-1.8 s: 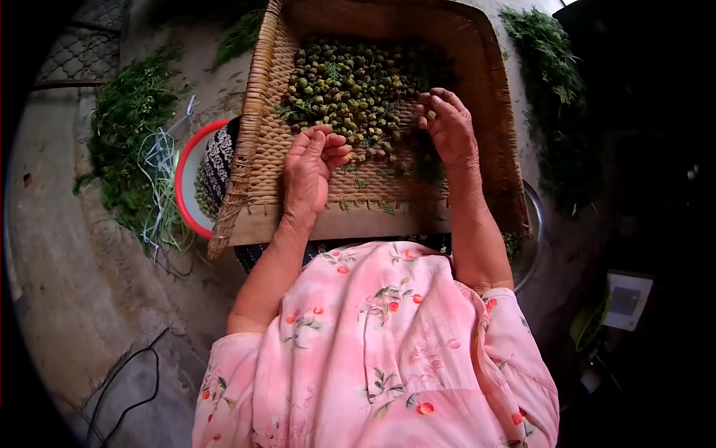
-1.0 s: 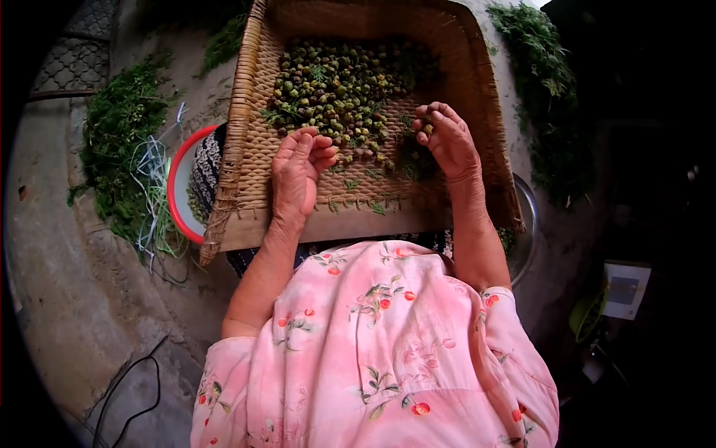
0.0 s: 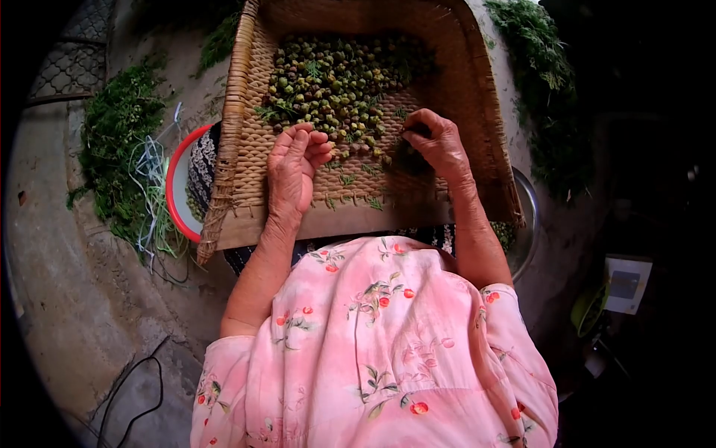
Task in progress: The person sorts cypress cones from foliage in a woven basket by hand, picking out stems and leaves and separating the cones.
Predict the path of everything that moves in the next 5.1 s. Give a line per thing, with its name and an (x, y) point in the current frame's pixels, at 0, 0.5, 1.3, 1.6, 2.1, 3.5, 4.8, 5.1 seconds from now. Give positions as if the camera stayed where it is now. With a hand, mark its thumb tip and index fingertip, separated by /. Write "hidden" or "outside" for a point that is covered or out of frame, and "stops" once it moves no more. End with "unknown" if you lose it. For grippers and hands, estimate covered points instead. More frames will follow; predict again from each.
handful of green cypress cones: hidden hidden (370, 148) (363, 155) (359, 159) hidden (340, 167) (332, 166)
left hand: (299, 132)/(310, 126) (300, 132)/(310, 126) (335, 151)/(336, 144) (343, 159)/(345, 148) (338, 159)/(342, 151) (347, 157)/(348, 144) (320, 138)/(348, 147) (320, 138)/(347, 145)
right hand: (408, 133)/(410, 125) (410, 154)/(410, 141) (387, 127)/(370, 133) (380, 132)/(368, 141) (376, 134)/(358, 144) (390, 164)/(392, 151) (354, 150)/(354, 138) (352, 142)/(350, 132)

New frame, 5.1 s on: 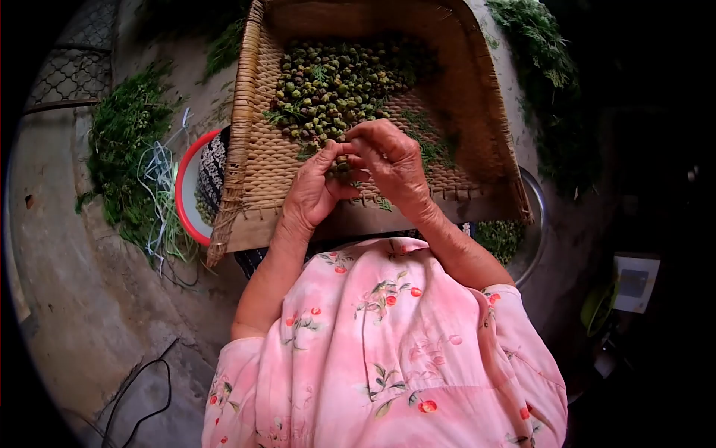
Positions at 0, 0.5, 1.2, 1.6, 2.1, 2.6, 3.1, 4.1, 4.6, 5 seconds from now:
handful of green cypress cones: (340, 168) (339, 170) (339, 169) (340, 168) (338, 173) (337, 172) (339, 172) (335, 173) (336, 178) (369, 166)
left hand: (327, 140)/(354, 147) (332, 144)/(352, 148) (326, 142)/(350, 146) (330, 141)/(352, 146) (333, 143)/(349, 146) (331, 144)/(349, 147) (328, 137)/(350, 145) (318, 134)/(346, 142) (331, 143)/(344, 149) (370, 135)/(385, 143)
right hand: (359, 143)/(357, 134) (385, 132)/(391, 114) (389, 125)/(377, 111) (379, 142)/(378, 125) (376, 120)/(375, 111) (372, 134)/(373, 125) (361, 142)/(361, 132) (352, 152)/(349, 141) (357, 149)/(353, 138) (395, 147)/(399, 137)

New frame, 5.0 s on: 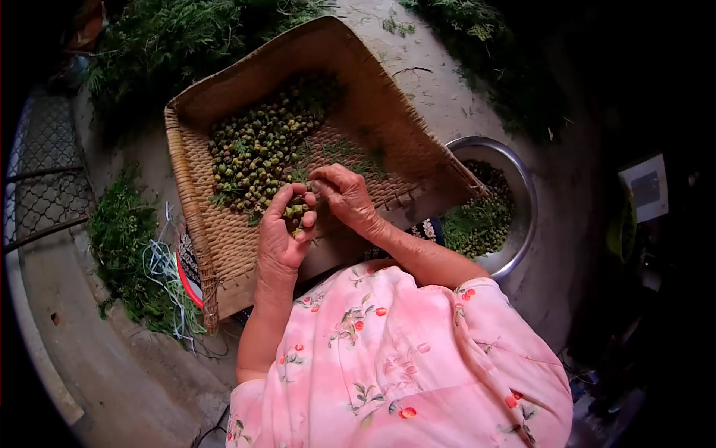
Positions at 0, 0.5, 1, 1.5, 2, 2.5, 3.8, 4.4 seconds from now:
handful of green cypress cones: (295, 214) (462, 191) hidden hidden hidden hidden hidden hidden
left hand: (286, 188)/(301, 189) (473, 162)/(477, 173) (548, 211)/(532, 195) (371, 169)/(384, 162) (255, 205)/(265, 197) (262, 202)/(275, 196) (248, 202)/(269, 201) (247, 201)/(269, 200)
right hand: (316, 186)/(316, 176) (318, 193)/(315, 186) (317, 191)/(313, 185) (322, 183)/(325, 170) (330, 190)/(319, 171) (318, 183)/(311, 171) (299, 197)/(299, 187) (284, 177)/(277, 169)

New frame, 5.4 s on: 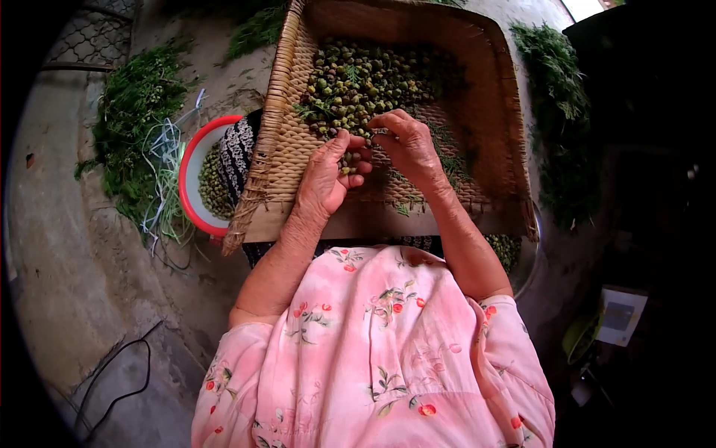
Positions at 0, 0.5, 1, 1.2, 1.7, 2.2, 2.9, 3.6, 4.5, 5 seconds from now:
handful of green cypress cones: (349, 162) (347, 161) (349, 160) (346, 162) (347, 161) (351, 163) (352, 163) (354, 164) (340, 160) (311, 153)
left hand: (341, 130)/(359, 142) (341, 131)/(357, 141) (344, 129)/(360, 140) (336, 129)/(355, 140) (338, 132)/(355, 141) (347, 133)/(362, 144) (351, 136)/(364, 144) (353, 135)/(364, 142) (330, 130)/(351, 138) (291, 126)/(320, 125)
right hand: (378, 141)/(375, 126) (381, 144)/(377, 130) (376, 141)/(375, 129) (372, 136)/(369, 129) (388, 144)/(389, 133) (401, 118)/(405, 105) (389, 115)/(397, 107) (408, 113)/(409, 108) (439, 150)/(453, 130) (336, 144)/(325, 118)

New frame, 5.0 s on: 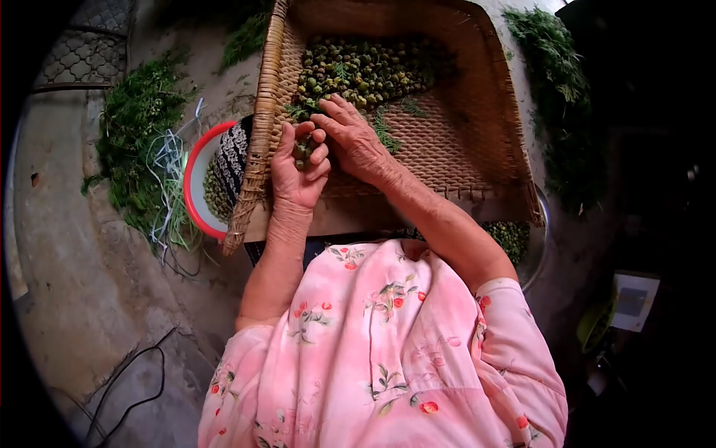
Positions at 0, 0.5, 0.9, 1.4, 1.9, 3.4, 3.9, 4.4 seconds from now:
handful of green cypress cones: (303, 151) (311, 151) (316, 155) (318, 154) (320, 153) (324, 154) (340, 155) (525, 232)
left hand: (282, 126)/(310, 123) (292, 124)/(317, 126) (296, 123)/(318, 135) (298, 123)/(321, 134) (306, 121)/(327, 132) (310, 122)/(329, 133) (332, 123)/(345, 132) (543, 207)/(539, 221)
right hand: (329, 140)/(316, 116) (369, 146)/(371, 121) (389, 97)/(400, 70) (393, 170)/(389, 160) (418, 163)/(414, 143) (362, 146)/(358, 137) (388, 149)/(391, 136) (414, 156)/(418, 146)

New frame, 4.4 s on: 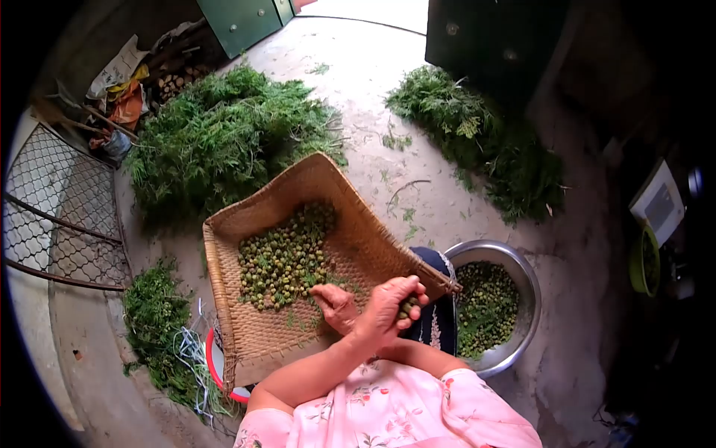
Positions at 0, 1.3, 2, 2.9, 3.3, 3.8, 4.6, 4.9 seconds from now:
woven wicker basket: (311, 270) (315, 280) (315, 286) (313, 287) (313, 287) (312, 286) stops
left hand: (411, 277)/(417, 288) (350, 366)/(347, 343) (345, 358)/(350, 345) (338, 332)/(338, 321) (261, 304)/(251, 294) (233, 306)/(217, 291) (285, 316)/(281, 307) (288, 314)/(284, 309)
right hand: (315, 298)/(313, 291) (356, 273)/(355, 266) (330, 286)/(324, 276) (354, 296)/(348, 287) (345, 274)/(341, 268) (362, 268)/(358, 261) (313, 316)/(311, 310) (312, 298)/(309, 292)

